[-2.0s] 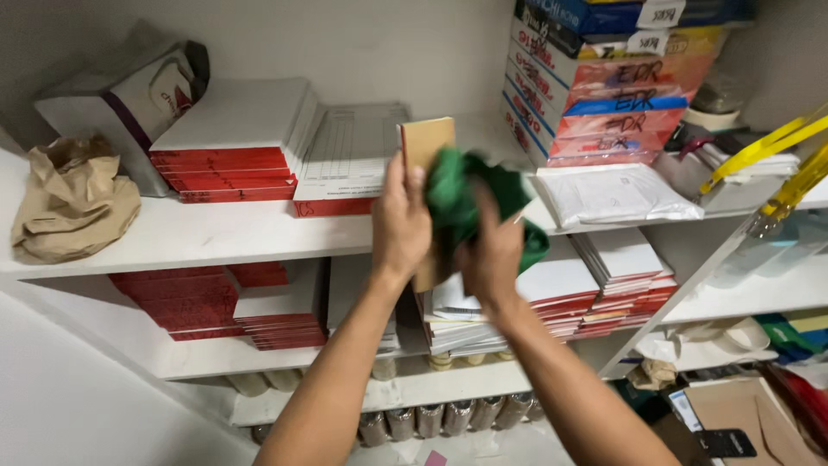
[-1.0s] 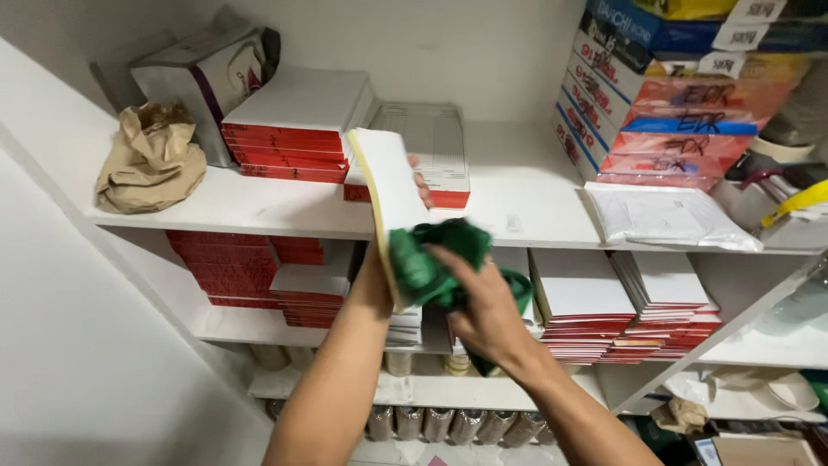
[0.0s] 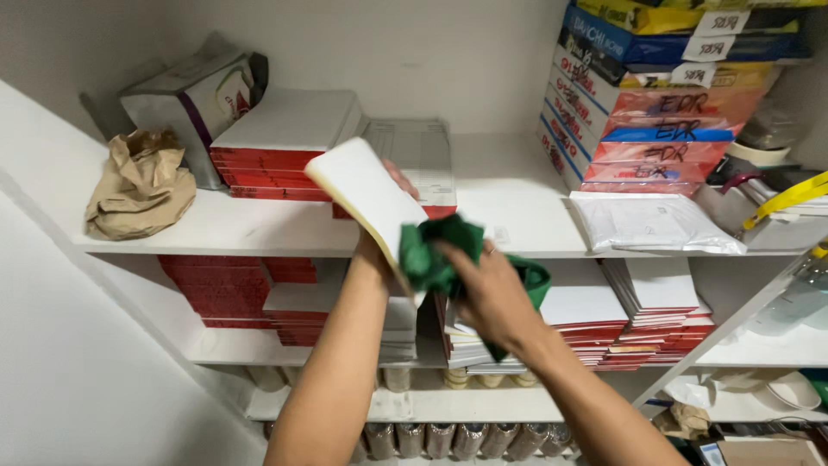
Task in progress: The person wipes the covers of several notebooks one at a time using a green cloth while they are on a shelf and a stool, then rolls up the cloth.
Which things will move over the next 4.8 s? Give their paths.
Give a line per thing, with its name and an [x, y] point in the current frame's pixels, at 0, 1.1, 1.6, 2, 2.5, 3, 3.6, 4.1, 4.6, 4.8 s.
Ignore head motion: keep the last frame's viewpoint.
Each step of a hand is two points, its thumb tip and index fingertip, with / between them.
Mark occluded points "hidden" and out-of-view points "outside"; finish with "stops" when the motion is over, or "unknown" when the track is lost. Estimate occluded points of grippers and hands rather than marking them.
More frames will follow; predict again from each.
green cloth: [455, 263] [578, 307] [515, 188] [513, 217] [504, 208] [506, 206] outside outside outside outside
white notebook with red spine and brown back: [375, 214] [474, 241] [507, 133] [509, 148] [509, 143] [517, 146] hidden hidden hidden hidden
left hand: [367, 165]/[394, 145] [508, 204]/[537, 203] [479, 135]/[471, 129] [477, 133]/[476, 135] [477, 160]/[479, 163] [496, 164]/[498, 149] [762, 352]/[743, 348] outside outside outside
right hand: [459, 305]/[437, 248] [537, 262]/[519, 268] [516, 160]/[520, 172] [505, 186]/[511, 177] [504, 160]/[507, 160] [490, 180]/[504, 178] outside outside outside outside

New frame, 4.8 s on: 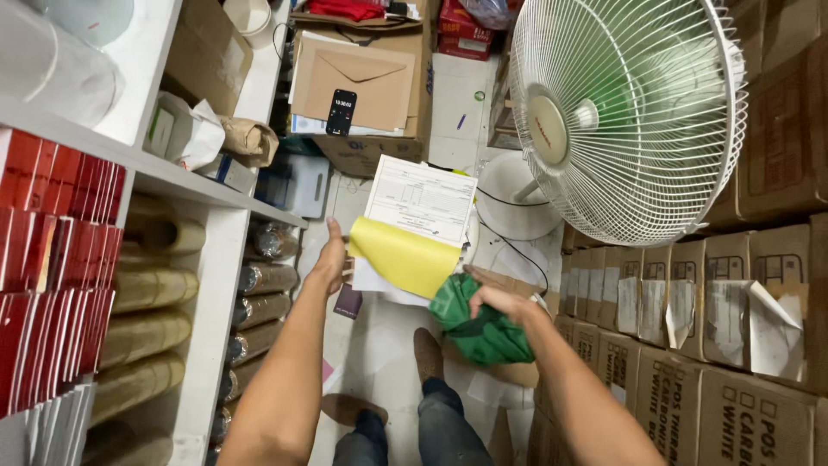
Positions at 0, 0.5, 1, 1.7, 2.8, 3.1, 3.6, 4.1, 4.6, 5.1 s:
green cloth: [476, 322] [465, 302] [472, 290] [470, 282] outside hidden outside outside hidden hidden
white notebook with red spine and brown back: [414, 230] [426, 204] [420, 201] [418, 192] outside hidden hidden hidden hidden hidden
left hand: [333, 220]/[358, 240] [346, 185]/[363, 182] [414, 232]/[425, 216] [407, 221]/[417, 212] outside unknown
right hand: [470, 316]/[465, 280] [462, 306]/[451, 245] [463, 293]/[467, 225] [470, 282]/[467, 221] outside unknown

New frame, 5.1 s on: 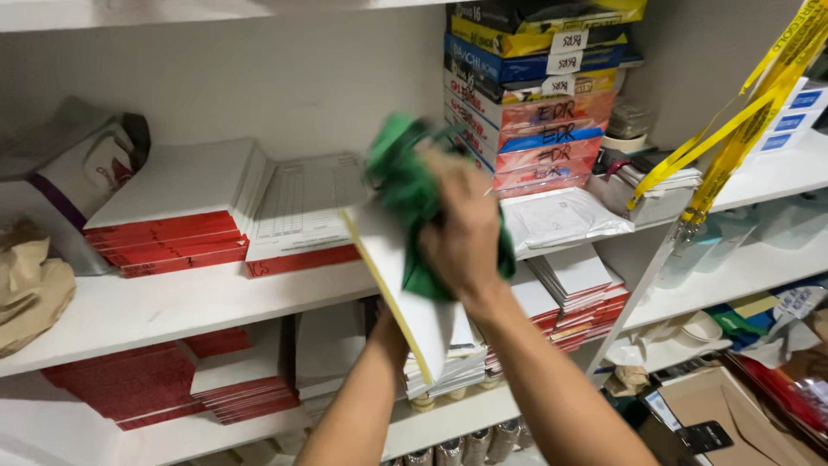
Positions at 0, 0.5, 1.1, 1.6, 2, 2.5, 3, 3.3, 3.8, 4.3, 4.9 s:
green cloth: [417, 194] [434, 201] [465, 280] [451, 274] [454, 278] [441, 276] [432, 280] [485, 303] outside outside outside
white notebook with red spine and brown back: [404, 285] [410, 282] [379, 141] [390, 164] [402, 178] [402, 171] [402, 172] [421, 171] hidden hidden hidden
left hand: [417, 176]/[439, 166] [435, 187]/[453, 178] [352, 127]/[335, 138] [428, 140]/[422, 140] [440, 205]/[432, 192] [432, 193]/[430, 186] [419, 195]/[410, 173] [436, 182]/[426, 166] [746, 430]/[730, 418] outside outside
right hand: [430, 220]/[424, 162] [446, 235]/[441, 171] [456, 265]/[466, 235] [446, 258]/[459, 233] [450, 260]/[463, 238] [438, 258]/[452, 230] [422, 267]/[450, 229] [477, 292]/[504, 259] outside outside outside

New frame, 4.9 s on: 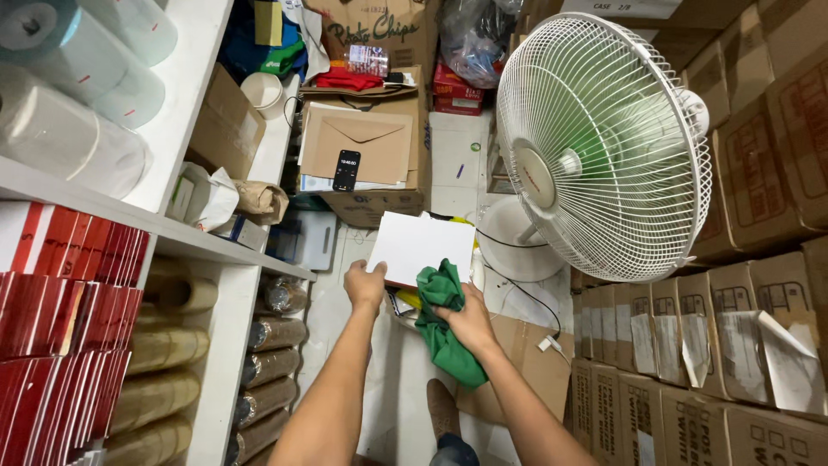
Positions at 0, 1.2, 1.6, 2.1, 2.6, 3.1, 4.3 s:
green cloth: [445, 321] outside outside outside hidden hidden outside
white notebook with red spine and brown back: [422, 250] outside outside outside outside outside outside
left hand: [386, 265]/[370, 264] outside unknown
right hand: [433, 318]/[447, 297] outside outside unknown

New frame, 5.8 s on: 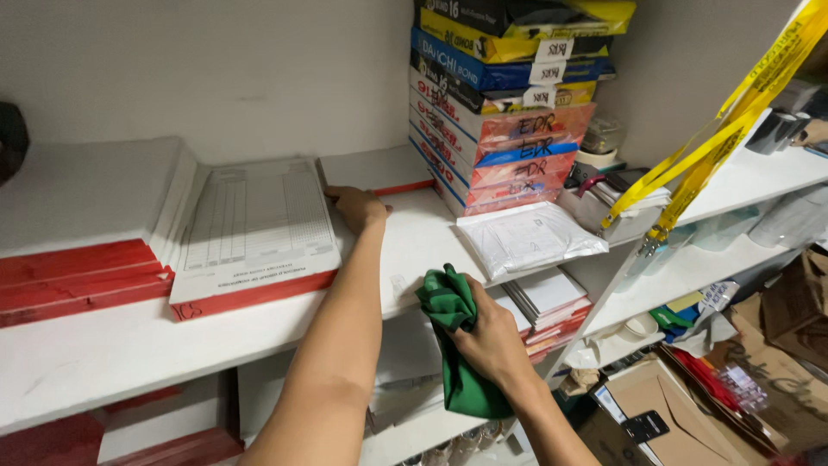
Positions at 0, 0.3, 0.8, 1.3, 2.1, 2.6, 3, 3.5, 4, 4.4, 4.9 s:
green cloth: [458, 339] [499, 366] outside outside outside outside [761, 444] [607, 371] [529, 322] [467, 357] [453, 352]
white notebook with red spine and brown back: outside outside outside outside outside outside outside [669, 375] [523, 376] [524, 370] [506, 323]
left hand: [370, 200]/[342, 199] [383, 199]/[349, 194] [692, 429]/[703, 424] outside outside outside [749, 387]/[745, 373] [519, 234]/[512, 230] [477, 262]/[481, 275] [442, 275]/[471, 262] [435, 248]/[471, 263]
right hand: [453, 332]/[460, 283] [487, 361]/[496, 311] outside outside outside outside [767, 450]/[808, 436] [599, 341]/[614, 318] [520, 304]/[554, 270] [465, 370]/[482, 307] [449, 364]/[459, 320]

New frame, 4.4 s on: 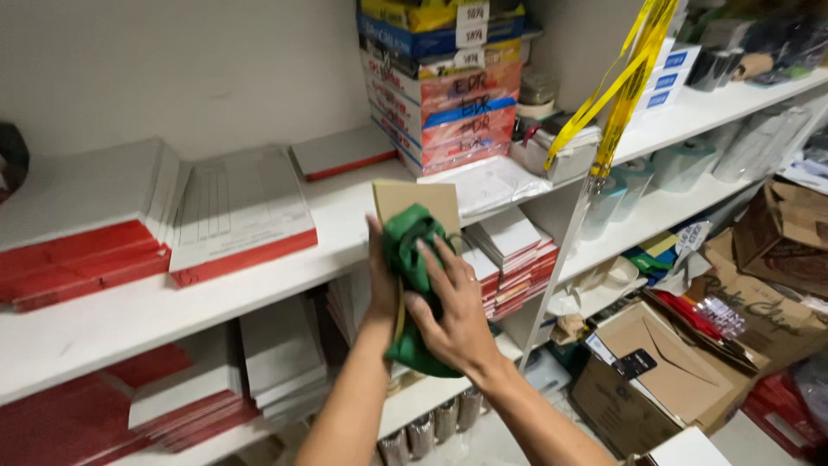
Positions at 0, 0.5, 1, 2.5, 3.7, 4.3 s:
green cloth: [414, 278] [398, 273] [478, 272] [386, 195] [483, 271] [444, 275]
white notebook with red spine and brown back: [417, 246] [400, 213] [385, 215] [340, 208] [315, 117] [329, 142]
left hand: [391, 219]/[416, 206] [382, 197]/[416, 208] [347, 186]/[353, 177] [353, 190]/[366, 187] [320, 132]/[314, 134] [355, 160]/[355, 162]
right hand: [413, 289]/[422, 237] [399, 284]/[398, 244] [464, 237]/[446, 218] [388, 201]/[393, 159] [479, 268]/[492, 246] [442, 271]/[447, 245]

